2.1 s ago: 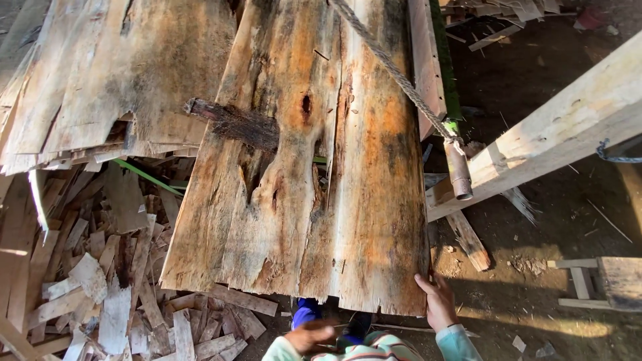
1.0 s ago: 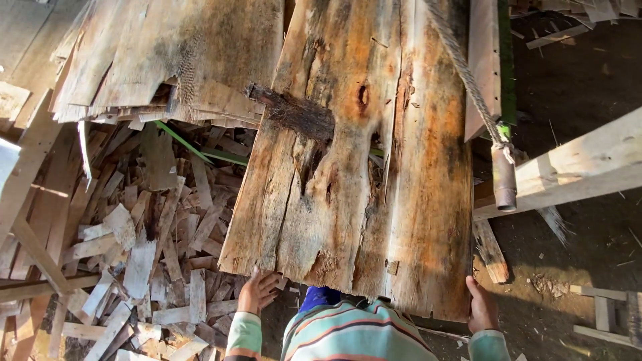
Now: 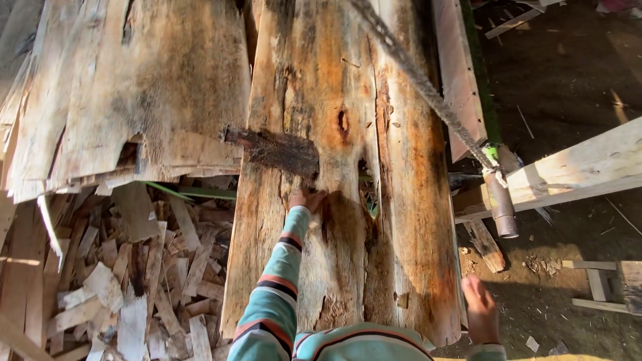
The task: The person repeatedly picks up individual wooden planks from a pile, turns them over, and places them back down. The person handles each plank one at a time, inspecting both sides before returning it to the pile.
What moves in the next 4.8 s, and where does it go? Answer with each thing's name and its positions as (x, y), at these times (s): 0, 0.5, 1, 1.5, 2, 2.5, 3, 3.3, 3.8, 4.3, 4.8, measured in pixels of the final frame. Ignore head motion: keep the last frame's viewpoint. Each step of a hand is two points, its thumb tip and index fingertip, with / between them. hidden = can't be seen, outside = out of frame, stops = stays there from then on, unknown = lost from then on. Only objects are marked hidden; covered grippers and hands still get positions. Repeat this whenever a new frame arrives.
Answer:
large orange-stained wood veneer sheet: (346, 155) (353, 140) (350, 112) (359, 94) (361, 76) (370, 48) (365, 30) (371, 24) (369, 22) (372, 23) (368, 16)
dark brown bark piece: (275, 151) (281, 138) (289, 115) (306, 91) (314, 76) (320, 53) (315, 35) (321, 28) (320, 23) (325, 29) (325, 16)
green cutter blade lever with metal handle: (461, 75) (445, 69) (431, 56) (444, 56) (446, 59) (449, 55) (455, 35) (453, 36) (440, 41) (457, 23) (455, 25)
left hand: (323, 190)/(308, 190) (336, 190)/(329, 181) (315, 144)/(319, 145) (348, 128)/(340, 124) (354, 110)/(342, 109) (361, 86)/(348, 86) (355, 66)/(344, 66) (360, 60)/(349, 59) (357, 53)/(346, 58) (370, 88)/(360, 62) (391, 170)/(381, 127)
right hand: (471, 279)/(473, 274) (475, 192)/(472, 190) (458, 179)/(461, 170) (465, 185)/(484, 152) (460, 191)/(481, 158) (447, 190)/(473, 163) (458, 178)/(484, 150) (445, 181)/(467, 164) (423, 178)/(442, 168) (448, 176)/(461, 173) (396, 184)/(400, 174)

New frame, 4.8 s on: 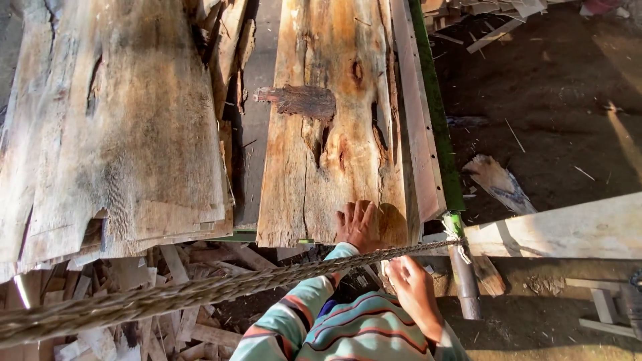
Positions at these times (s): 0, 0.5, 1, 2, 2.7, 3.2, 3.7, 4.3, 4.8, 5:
large orange-stained wood veneer sheet: (343, 95) (343, 103) (337, 98) (330, 129) (343, 128) (351, 128) (305, 113) (321, 122) stops
dark brown bark piece: (300, 101) (302, 113) (302, 113) (302, 113) (279, 147) (279, 149) (352, 101) hidden hidden hidden
left hand: (385, 248)/(370, 201) (369, 219)/(351, 197) (350, 179)/(339, 171) (167, 226)/(165, 219) (267, 298)/(263, 281) (253, 298)/(255, 298) (256, 294)/(267, 302) (240, 273)/(253, 272) (248, 270)/(256, 268) (253, 270)/(259, 268)
right hand: (390, 271)/(394, 256) (378, 231)/(390, 214) (345, 219)/(351, 212) (340, 202)/(351, 185) (302, 169)/(306, 144) (302, 157)/(307, 159) (357, 139)/(366, 126) (366, 257)/(382, 236) (406, 273)/(410, 270) (405, 272)/(404, 268)

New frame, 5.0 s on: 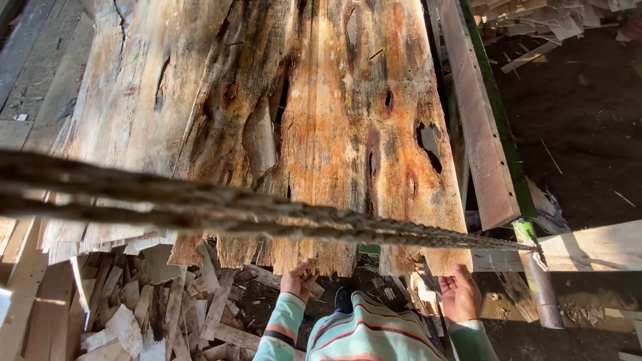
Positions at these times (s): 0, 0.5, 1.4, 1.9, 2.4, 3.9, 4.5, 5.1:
large orange-stained wood veneer sheet: (376, 120) (402, 141) (426, 159) (408, 153) (423, 155) (444, 153) (446, 156) (436, 150)
green cutter blade lever with metal handle: (483, 120) (483, 120) (483, 120) (496, 118) (493, 115) (509, 121) stops
narrow orange veneer strip: hidden hidden hidden hidden hidden (342, 162) (302, 134) (346, 141)
left hand: (303, 260)/(308, 258) (318, 295)/(322, 292) (333, 230)/(313, 221) (308, 189)/(306, 186) (330, 176)/(341, 176) (343, 197)/(333, 196) (284, 185)/(284, 182) (282, 219)/(281, 212)
right hand: (460, 268)/(458, 264) (482, 297)/(478, 297) (587, 285)/(555, 275) (549, 269)/(540, 266) (540, 268)/(535, 268) (374, 214)/(380, 191) stops

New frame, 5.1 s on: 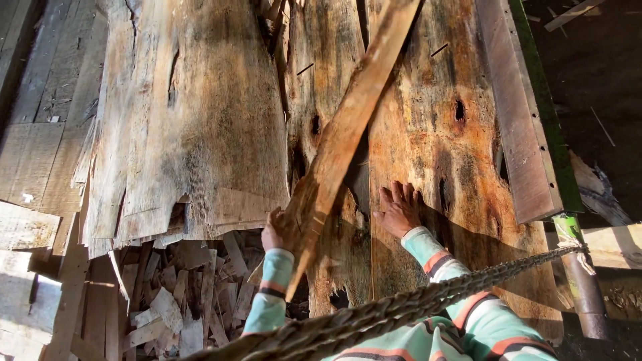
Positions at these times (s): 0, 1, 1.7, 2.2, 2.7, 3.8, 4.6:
large orange-stained wood veneer sheet: (446, 140) (440, 138) (438, 138) (461, 142) (426, 145) (402, 153) (434, 159)
green cutter blade lever with metal handle: (525, 110) (525, 110) (525, 110) (525, 110) (525, 110) (525, 110) (563, 121)
narrow orange veneer strip: (346, 130) (356, 131) (239, 157) (222, 165) stops
ragged dark-streaked veneer piece: (313, 130) (312, 133) (207, 131) (205, 163) stops
left hand: (278, 219)/(278, 211) (273, 227)/(283, 235) (179, 272)/(171, 238) (313, 269)/(303, 264) (350, 252)/(362, 248) (328, 278)/(328, 260) (376, 350)/(350, 341)
right hand: (375, 213)/(381, 186) (372, 220)/(381, 187) (376, 219)/(382, 189) (480, 285)/(505, 264) (519, 302)/(525, 291) (481, 305)/(476, 293) outside/(608, 278)

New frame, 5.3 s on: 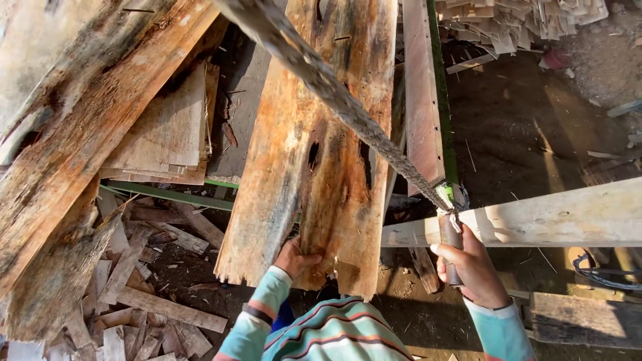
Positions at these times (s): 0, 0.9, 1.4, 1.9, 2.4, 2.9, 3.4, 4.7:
large orange-stained wood veneer sheet: (331, 115) (337, 88) (337, 48) (340, 50) (337, 56) (319, 86) (332, 79) (321, 78)
green cutter blade lever with metal handle: (426, 95) (410, 95) (408, 76) (402, 100) (414, 95) (418, 85) stops
left hand: (321, 258)/(318, 236) (327, 192)/(314, 175) (334, 154)/(319, 138) (334, 156)/(329, 146) (317, 163)/(312, 155) (307, 216)/(300, 207) (278, 233)/(246, 200) (305, 221)/(311, 213)
right hand: (437, 246)/(440, 222) (402, 239)/(414, 224) (407, 224)/(420, 206) (390, 243)/(400, 231) (406, 229)/(416, 225) (376, 230)/(374, 222) (362, 217)/(362, 207) (363, 228)/(377, 221)

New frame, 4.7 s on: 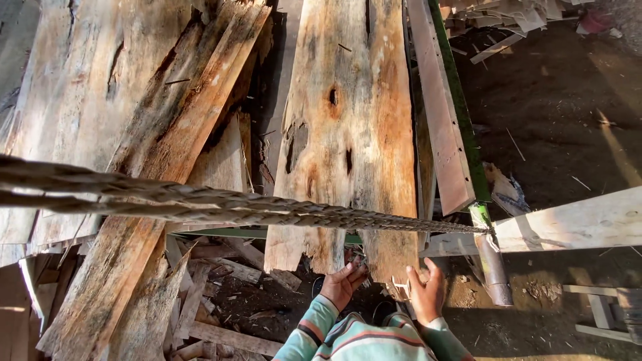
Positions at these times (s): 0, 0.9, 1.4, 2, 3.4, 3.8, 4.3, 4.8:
large orange-stained wood veneer sheet: (346, 120) (356, 131) (355, 146) (352, 133) (350, 124) (352, 99) (348, 99) (354, 94)
green cutter blade lever with metal handle: (444, 110) (448, 116) (463, 108) (455, 116) (457, 104) (441, 104) (437, 111) (426, 117)
left hand: (348, 266)/(352, 253) (341, 270)/(340, 266) (341, 289)/(339, 284) (339, 274)/(337, 271) (338, 262)/(338, 260) (346, 221)/(344, 222) (339, 206)/(336, 205) (340, 201)/(335, 198)
right hand: (410, 268)/(424, 259) (506, 265)/(481, 256) (513, 281)/(507, 258) (503, 286)/(497, 259) (510, 264)/(508, 244) (478, 266)/(479, 245) (473, 271)/(478, 247) (425, 272)/(435, 267)

